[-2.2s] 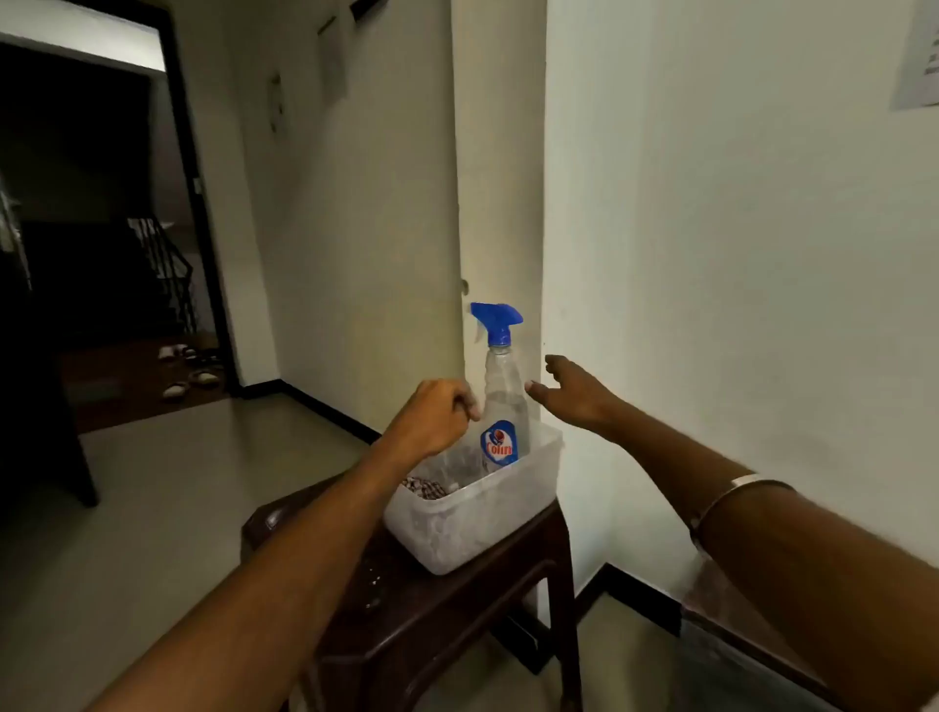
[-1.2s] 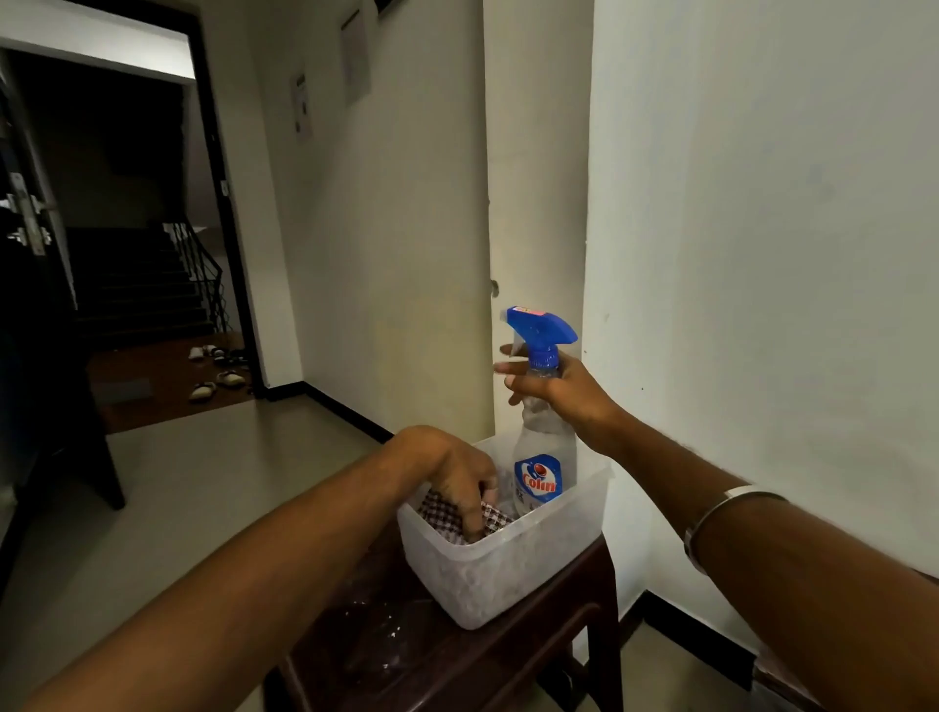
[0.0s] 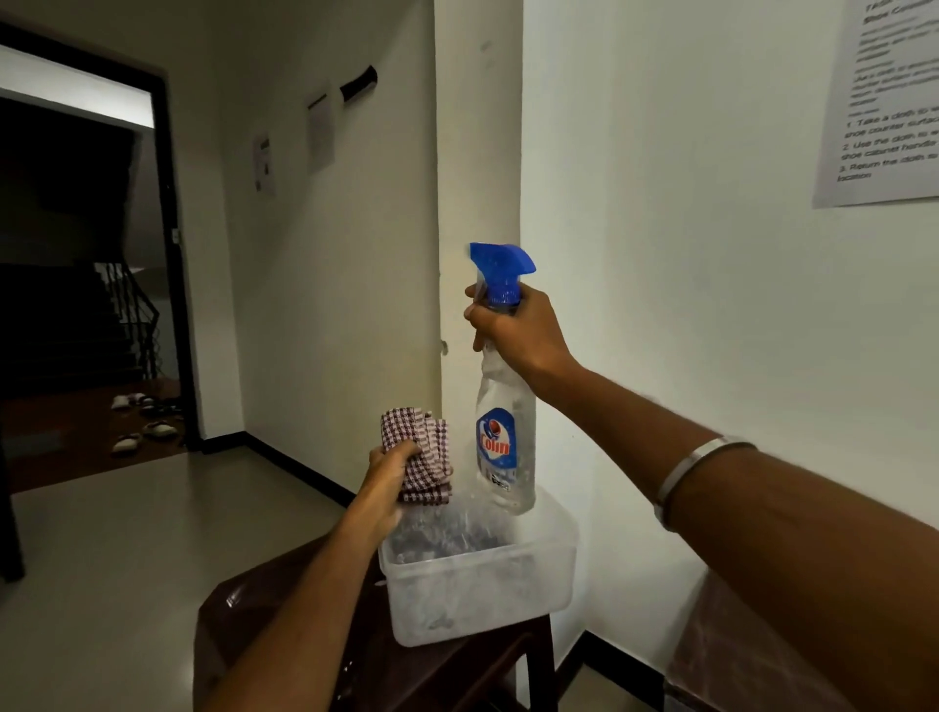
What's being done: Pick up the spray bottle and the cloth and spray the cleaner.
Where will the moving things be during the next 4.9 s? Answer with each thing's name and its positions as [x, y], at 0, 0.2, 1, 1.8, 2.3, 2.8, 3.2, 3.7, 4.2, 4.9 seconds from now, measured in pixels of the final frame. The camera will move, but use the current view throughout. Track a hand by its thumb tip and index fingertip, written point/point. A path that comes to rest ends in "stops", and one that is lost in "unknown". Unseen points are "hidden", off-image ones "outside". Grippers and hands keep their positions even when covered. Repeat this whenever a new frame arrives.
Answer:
clear spray bottle with blue trigger: [505, 386] [517, 400] [539, 545] [551, 582] [580, 583] [576, 618] [596, 608] [573, 423] [524, 443] [478, 469]
maroon and white checkered cloth: [418, 455] [427, 445] [452, 446] [455, 444] [457, 444] [453, 443] [452, 445] [434, 466] [425, 474] [401, 486]
left hand: [422, 449]/[409, 449] [422, 422]/[432, 430] [424, 421]/[461, 423] [430, 422]/[469, 424] [422, 421]/[454, 420] [418, 422]/[450, 420] [416, 424]/[448, 425] [401, 443]/[434, 443] [398, 450]/[433, 454] [372, 460]/[403, 462]
right hand: [471, 308]/[474, 297] [471, 307]/[474, 311] [478, 439]/[489, 444] [482, 470]/[492, 473] [507, 469]/[517, 471] [498, 501]/[510, 500] [515, 497]/[526, 498] [534, 320]/[542, 332] [500, 361]/[508, 370] [444, 402]/[455, 405]

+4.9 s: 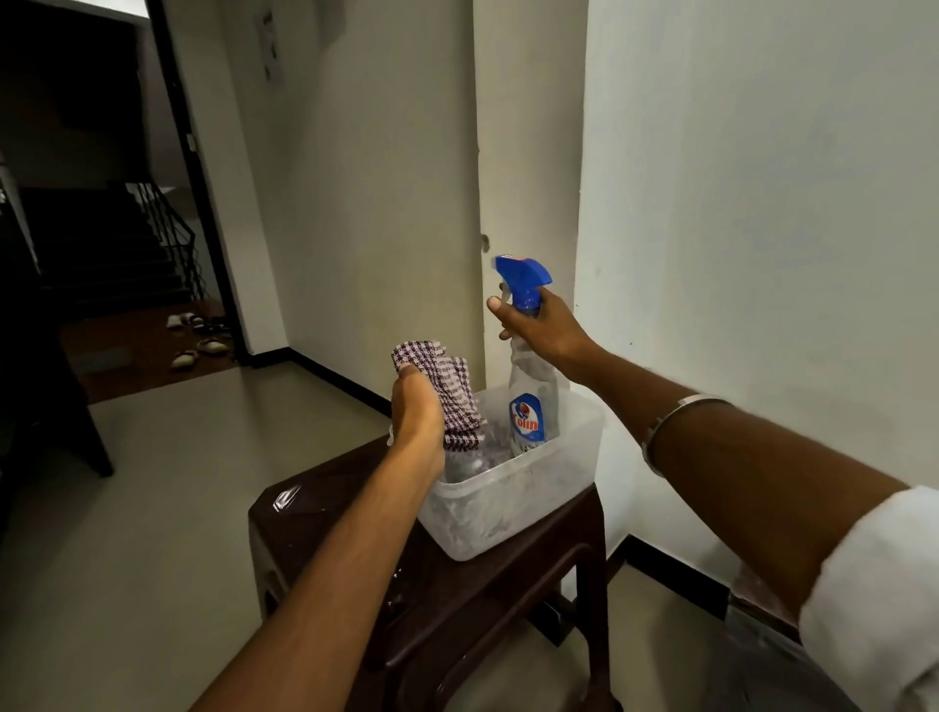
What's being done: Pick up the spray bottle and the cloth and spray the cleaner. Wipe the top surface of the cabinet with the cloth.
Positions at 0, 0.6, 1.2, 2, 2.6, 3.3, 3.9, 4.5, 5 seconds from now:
maroon and white checkered cloth: [443, 393] [458, 400] [461, 390] [695, 388] outside outside outside outside outside
left hand: [410, 366]/[445, 369] [422, 373]/[456, 379] [432, 363]/[458, 370] [703, 370]/[699, 348] outside/[900, 441] outside outside outside outside
right hand: [489, 300]/[502, 303] [500, 366]/[526, 318] [509, 365]/[545, 327] [683, 345]/[681, 339] outside outside outside outside outside

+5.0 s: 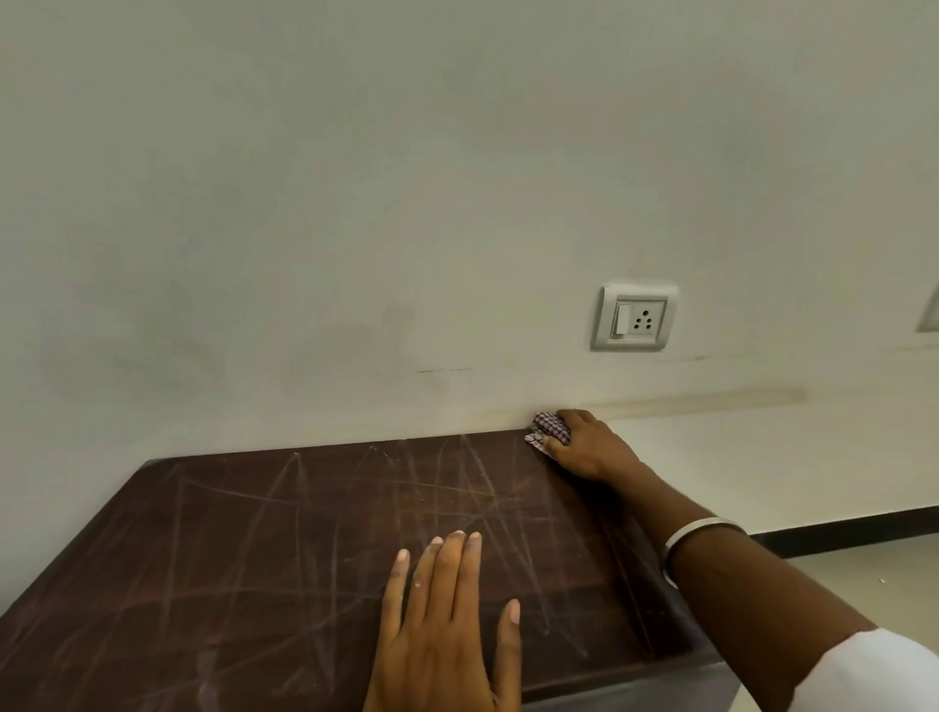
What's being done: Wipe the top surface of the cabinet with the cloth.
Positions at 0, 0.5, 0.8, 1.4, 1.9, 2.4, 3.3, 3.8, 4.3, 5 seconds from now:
maroon and white checkered cloth: [550, 433] [558, 428] [538, 436] [539, 444] [564, 450] [584, 466] [582, 489] [616, 500] [613, 517] [617, 539]
left hand: [504, 591]/[468, 562] [504, 592]/[472, 572] [504, 598]/[471, 565] [507, 614]/[469, 567] [508, 612]/[472, 564] [509, 612]/[474, 567] [506, 607]/[470, 566] stops
right hand: [543, 436]/[559, 412] [544, 427]/[578, 407] [530, 438]/[550, 414] [533, 446]/[556, 420] [556, 453]/[581, 428] [582, 469]/[605, 442] [575, 497]/[601, 459] [609, 505]/[635, 468] [607, 523]/[633, 482] [611, 547]/[639, 500]

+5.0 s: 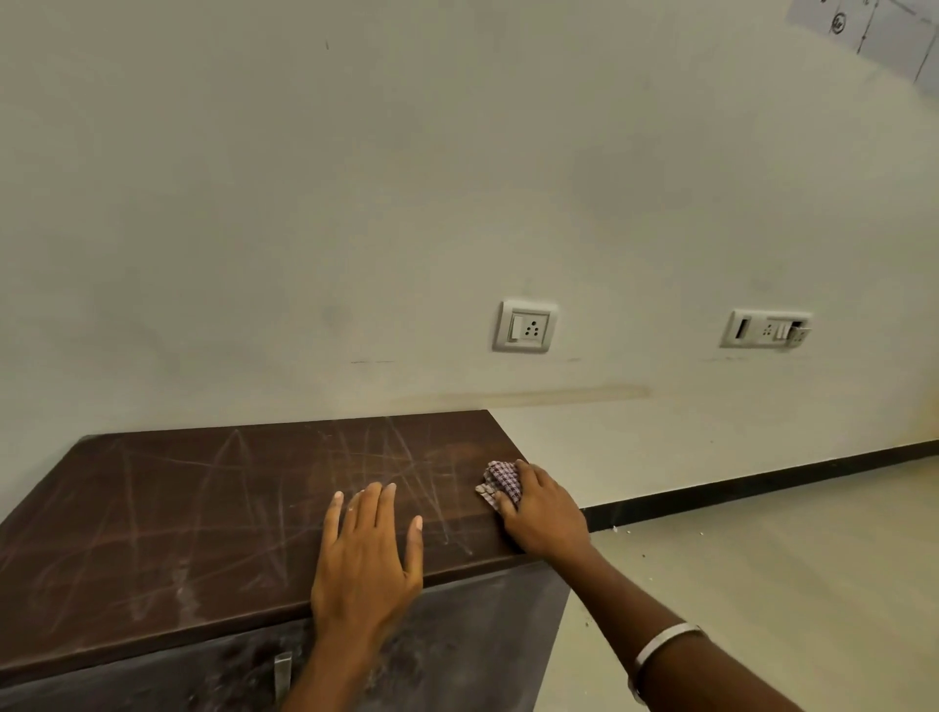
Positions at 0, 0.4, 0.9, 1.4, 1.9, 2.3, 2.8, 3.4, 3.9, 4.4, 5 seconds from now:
maroon and white checkered cloth: [500, 484] [501, 491] [532, 496] [467, 509] [442, 512] [457, 506] [407, 502] [418, 483] [463, 469] [404, 471] [410, 455]
left hand: [415, 522]/[387, 503] [417, 523]/[387, 504] [407, 524]/[382, 509] [361, 524]/[337, 507] [360, 529]/[337, 513] [355, 525]/[334, 509] [358, 525]/[336, 508] stops
right hand: [496, 488]/[518, 458] [495, 495]/[519, 463] [525, 498]/[550, 472] [462, 516]/[488, 477] [435, 520]/[464, 478] [453, 512]/[482, 474] [403, 511]/[417, 462] [414, 490]/[427, 452] [461, 475]/[473, 444] [403, 478]/[415, 444] [409, 462]/[420, 430]

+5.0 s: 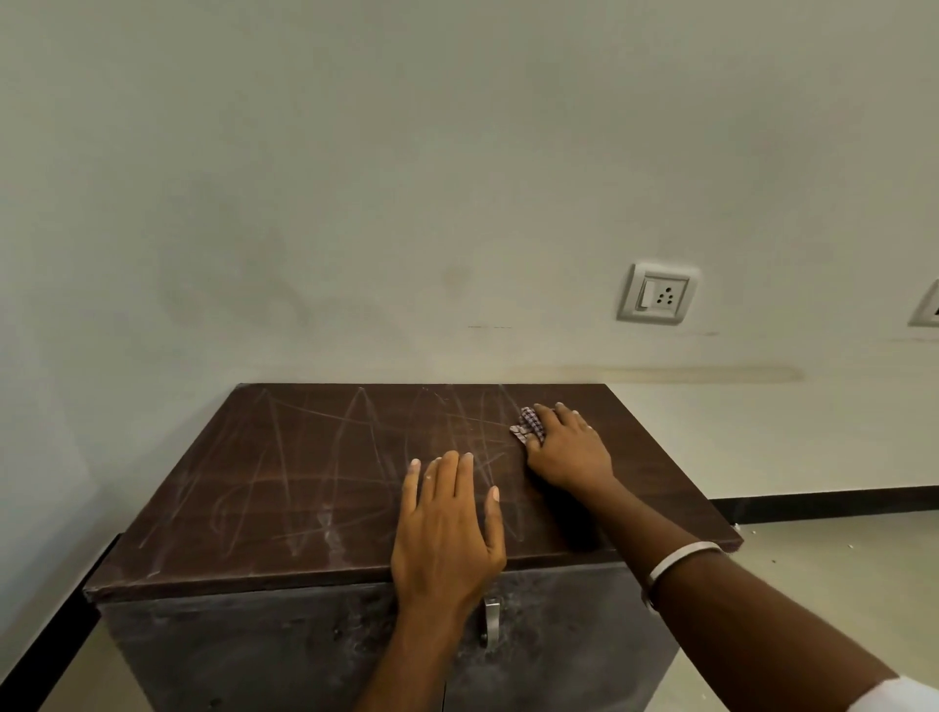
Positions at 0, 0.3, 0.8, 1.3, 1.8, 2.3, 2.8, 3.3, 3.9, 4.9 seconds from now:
maroon and white checkered cloth: [530, 426] [555, 419] [517, 411] [547, 402] [556, 394] [496, 387] [534, 385] [507, 384] [481, 389] [529, 408]
right hand: [529, 434]/[539, 401] [552, 422]/[564, 395] [516, 418]/[526, 387] [544, 407]/[556, 382] [552, 396]/[564, 375] [494, 397]/[505, 377] [531, 395]/[545, 377] [501, 391]/[515, 367] [478, 400]/[491, 371] [523, 419]/[539, 391]

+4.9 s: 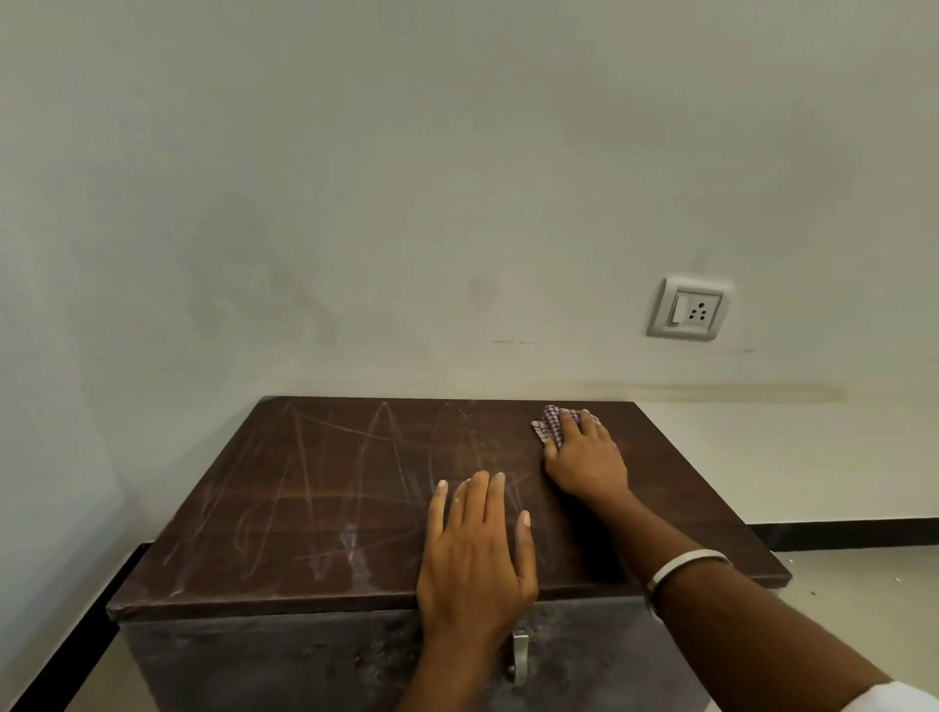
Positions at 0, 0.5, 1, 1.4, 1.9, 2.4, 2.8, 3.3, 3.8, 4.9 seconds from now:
maroon and white checkered cloth: [556, 426] [518, 440] [539, 453] [547, 464] [531, 491] [583, 506] [499, 519] [579, 513] [441, 516] [513, 482]
left hand: [522, 517]/[499, 488] [518, 516]/[495, 487] [519, 517]/[496, 488] [494, 518]/[474, 489] [415, 519]/[394, 490] [379, 521]/[357, 496] [381, 521]/[360, 497] [351, 516]/[336, 490] [326, 512]/[309, 487] [328, 511]/[316, 486]
right hand: [550, 437]/[566, 408] [511, 453]/[524, 419] [530, 466]/[546, 429] [537, 480]/[551, 439] [517, 510]/[538, 462] [574, 526]/[591, 476] [486, 540]/[509, 483] [567, 535]/[590, 483] [418, 539]/[454, 480] [499, 498]/[527, 454]

